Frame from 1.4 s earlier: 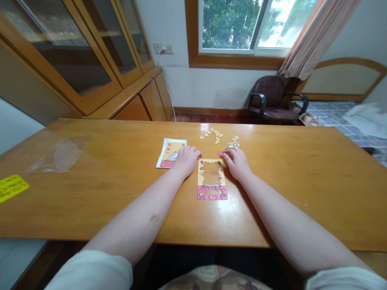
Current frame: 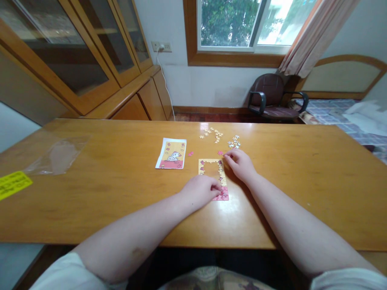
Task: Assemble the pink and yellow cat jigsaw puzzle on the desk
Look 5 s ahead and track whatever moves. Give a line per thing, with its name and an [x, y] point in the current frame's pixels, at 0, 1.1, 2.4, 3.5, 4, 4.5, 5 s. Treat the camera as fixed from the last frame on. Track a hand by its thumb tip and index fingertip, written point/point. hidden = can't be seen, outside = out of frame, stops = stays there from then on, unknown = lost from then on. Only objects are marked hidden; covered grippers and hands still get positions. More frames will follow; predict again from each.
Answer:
pink puzzle piece: [190, 154] [190, 154] [192, 157] [192, 160] [196, 163] [211, 179] [207, 192]
left hand: [220, 193]/[222, 192] [214, 188]/[221, 191] [192, 159]/[193, 161] [192, 164]/[192, 162] [195, 165]/[196, 165] [210, 180]/[206, 178] [204, 184]/[200, 184]
right hand: [225, 156]/[225, 159] [225, 156]/[224, 158] [225, 157]/[224, 159] [225, 157]/[225, 160] [223, 160]/[221, 163] [211, 181]/[214, 183] [209, 190]/[212, 193]

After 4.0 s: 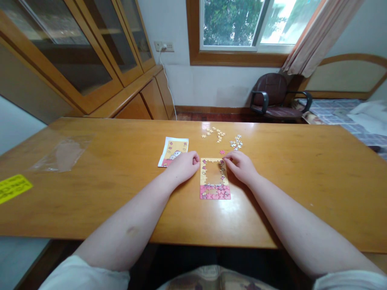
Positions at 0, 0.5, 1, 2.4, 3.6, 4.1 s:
pink puzzle piece: [198, 162] [213, 178] [209, 191] stops
left hand: [197, 164]/[198, 164] [212, 179]/[208, 177] [206, 183]/[202, 183] [205, 190]/[200, 186] stops
right hand: [225, 159]/[223, 162] [213, 180]/[216, 182] [210, 189]/[213, 192] [214, 191]/[214, 193] [223, 161]/[222, 150] [228, 157]/[225, 158]

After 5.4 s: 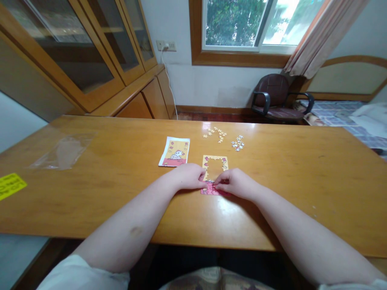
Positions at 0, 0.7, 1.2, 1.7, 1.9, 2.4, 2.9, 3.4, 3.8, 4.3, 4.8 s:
left hand: [206, 187]/[199, 183] [207, 187]/[206, 188] [207, 185]/[212, 183] [207, 190]/[210, 180] [206, 183]/[208, 177] [205, 166]/[204, 163] [204, 161]/[203, 160] [208, 165]/[208, 164] stops
right hand: [217, 188]/[214, 188] [221, 190]/[225, 195] [222, 187]/[221, 190] [220, 196]/[218, 183] [222, 195]/[219, 182] [238, 153]/[238, 151] [236, 152]/[238, 144] [233, 152]/[238, 141] [235, 151]/[236, 144] [247, 148]/[246, 143] [232, 152]/[234, 145]

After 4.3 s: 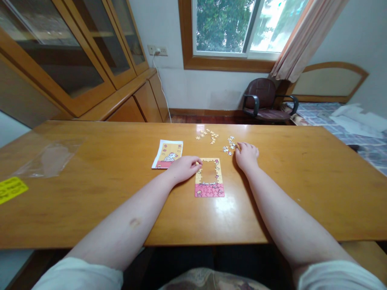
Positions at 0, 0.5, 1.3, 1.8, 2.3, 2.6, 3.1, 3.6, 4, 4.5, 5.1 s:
right hand: [237, 148]/[237, 144] [224, 152]/[226, 146] [230, 151]/[226, 151] [225, 152]/[223, 151] [243, 150]/[237, 146] [237, 150]/[233, 149] [241, 150]/[238, 146] [232, 152]/[226, 152] [243, 148]/[240, 143] [235, 141]/[234, 137] [243, 143]/[245, 143]

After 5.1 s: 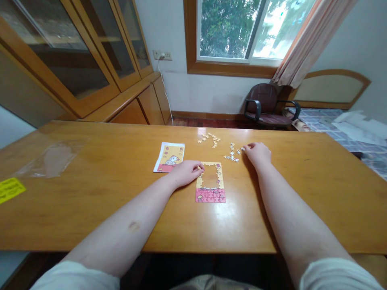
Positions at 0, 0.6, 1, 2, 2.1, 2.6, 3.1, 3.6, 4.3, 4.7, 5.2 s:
white patterned puzzle piece: [232, 145] [231, 146] [209, 187] stops
white patterned puzzle piece: [227, 157] [227, 157] [227, 157] [227, 157] [227, 157] [227, 157] [227, 157] [226, 162] [204, 189] [206, 187] [206, 186]
right hand: [245, 147]/[247, 148] [232, 151]/[232, 151] [212, 190]/[209, 189] [212, 182]/[210, 182] [214, 183]/[212, 185] [216, 192]/[211, 191] [231, 157]/[230, 157] [227, 162]/[228, 162] [204, 190]/[204, 191] [207, 196]/[210, 196] [204, 204]/[208, 195]

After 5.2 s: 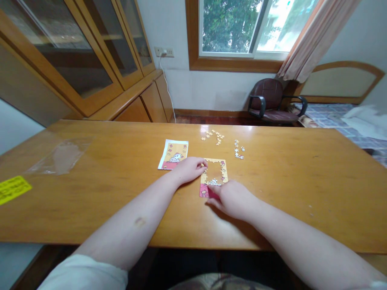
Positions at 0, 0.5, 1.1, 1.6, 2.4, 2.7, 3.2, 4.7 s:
left hand: [205, 168]/[206, 169] [202, 176]/[205, 173] [206, 179]/[201, 176] [207, 179]/[200, 178] [207, 179]/[199, 179] [207, 175]/[198, 176] [207, 183]/[197, 176] [208, 173]/[199, 175]
right hand: [209, 201]/[213, 192] [208, 200]/[209, 186] [214, 190]/[215, 187] [212, 190]/[215, 188] [226, 168]/[225, 166] [246, 155]/[246, 156] [248, 151]/[245, 148] [244, 151]/[241, 151]

